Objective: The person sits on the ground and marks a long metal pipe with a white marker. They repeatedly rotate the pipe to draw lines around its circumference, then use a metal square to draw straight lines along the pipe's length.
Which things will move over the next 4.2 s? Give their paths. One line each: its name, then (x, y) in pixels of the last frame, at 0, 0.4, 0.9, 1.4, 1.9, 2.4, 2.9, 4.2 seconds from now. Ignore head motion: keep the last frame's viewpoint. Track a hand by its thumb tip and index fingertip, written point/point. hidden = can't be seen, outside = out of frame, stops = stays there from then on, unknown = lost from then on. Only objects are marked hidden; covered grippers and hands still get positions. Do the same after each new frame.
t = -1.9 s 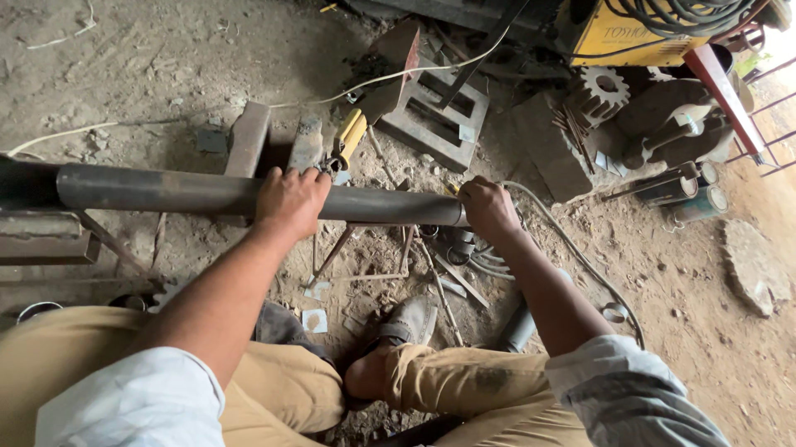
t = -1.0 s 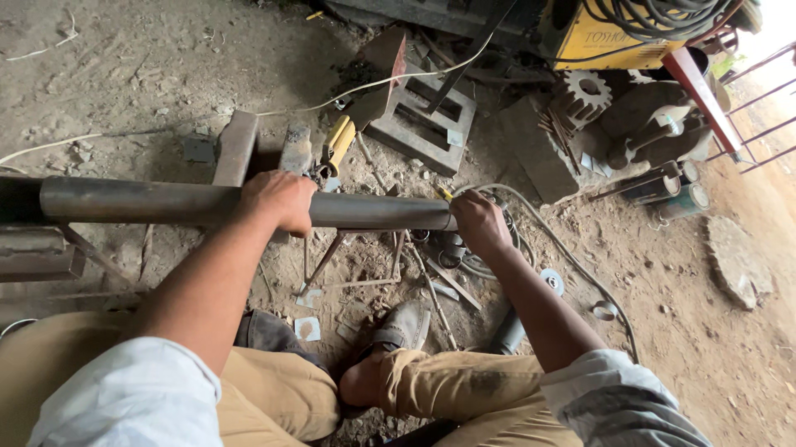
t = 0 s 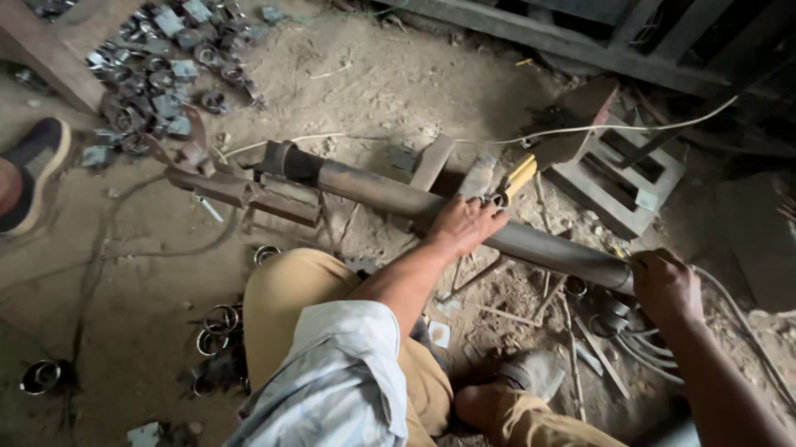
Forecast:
long metal pipe: (473, 223) (471, 225) (456, 224) (435, 208) (431, 209) stops
left hand: (480, 223)/(501, 211) (468, 221)/(497, 212) (477, 226)/(484, 218) (457, 231)/(479, 212) (457, 232)/(473, 217) (456, 240)/(469, 220) (460, 229)/(486, 208) (463, 246)/(474, 229)
right hand: (631, 261)/(629, 259) (628, 265)/(625, 263) (634, 289)/(627, 274) (627, 268)/(623, 267) (622, 271)/(621, 270) (619, 266)/(614, 268) stops

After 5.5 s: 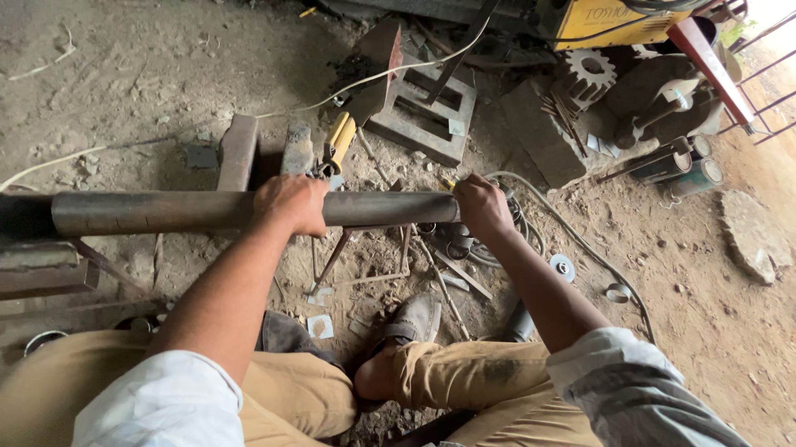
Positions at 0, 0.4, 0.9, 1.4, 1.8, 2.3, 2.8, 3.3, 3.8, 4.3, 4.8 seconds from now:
long metal pipe: (261, 211) (255, 213) (270, 209) (295, 203) (330, 214) (339, 211) (342, 207) (340, 208) (334, 209) (316, 207) (319, 205)
left hand: (311, 228)/(321, 199) (315, 239)/(321, 207) (321, 231)/(321, 200) (330, 227)/(329, 190) (350, 226)/(355, 173) (455, 224)/(449, 173) (458, 219)/(445, 178) (443, 216)/(434, 187) (441, 216)/(435, 189) (432, 225)/(434, 181) (435, 226)/(428, 184)
right hand: (458, 191)/(455, 193) (462, 204)/(455, 206) (455, 181)/(453, 185) (474, 263)/(474, 256) (480, 257)/(480, 252) (476, 253)/(474, 246) stops

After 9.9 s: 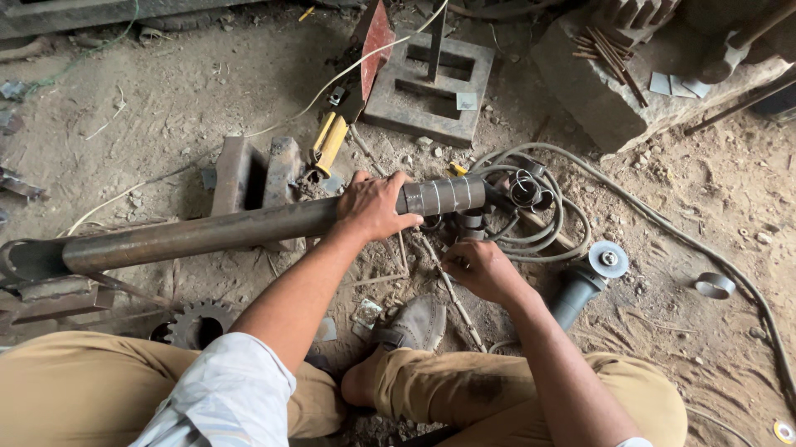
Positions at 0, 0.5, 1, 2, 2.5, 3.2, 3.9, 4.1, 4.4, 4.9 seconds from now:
long metal pipe: (277, 223) (274, 227) (274, 227) (276, 227) (276, 227) (282, 229) (324, 216) (324, 215) (324, 218) (303, 216)
left hand: (419, 226)/(406, 185) (419, 224)/(406, 187) (412, 232)/(409, 182) (416, 229)/(403, 188) (417, 230)/(404, 192) (301, 247)/(304, 192) (268, 239)/(286, 200) stops
right hand: (446, 267)/(447, 261) (445, 265)/(446, 259) (445, 267)/(446, 261) (446, 268)/(446, 262) (449, 270)/(448, 263) (461, 267)/(459, 258) (469, 273)/(465, 264) (466, 276)/(464, 267) (470, 278)/(468, 269) (464, 284)/(467, 278)

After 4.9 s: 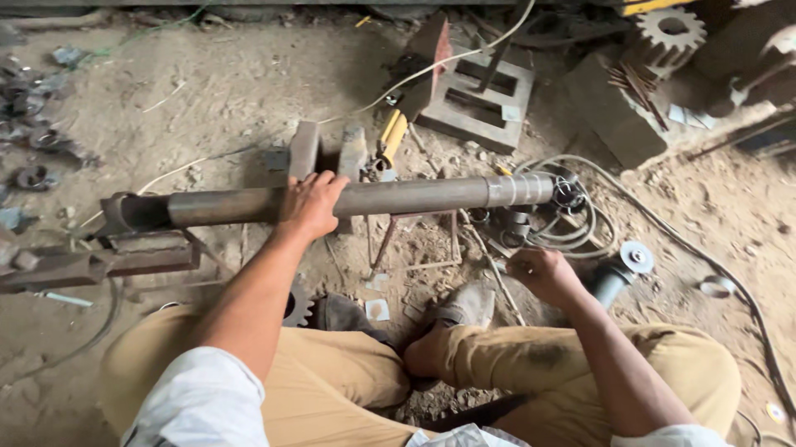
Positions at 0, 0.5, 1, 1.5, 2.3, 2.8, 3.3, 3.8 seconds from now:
long metal pipe: (361, 199) (361, 199) (355, 204) (365, 204) (358, 204) (348, 209) stops
small white marker: hidden (505, 255) (523, 211) (537, 181) (521, 179) (510, 176) stops
left hand: (327, 214)/(344, 182) (336, 216)/(347, 182) (334, 219)/(362, 179) (359, 221)/(387, 180) (453, 218)/(453, 172) (452, 219)/(452, 176) stops
right hand: (510, 271)/(512, 266) (505, 262)/(506, 255) (524, 216)/(523, 213) (540, 178)/(537, 175) (526, 181)/(526, 176) (512, 175)/(511, 170) stops

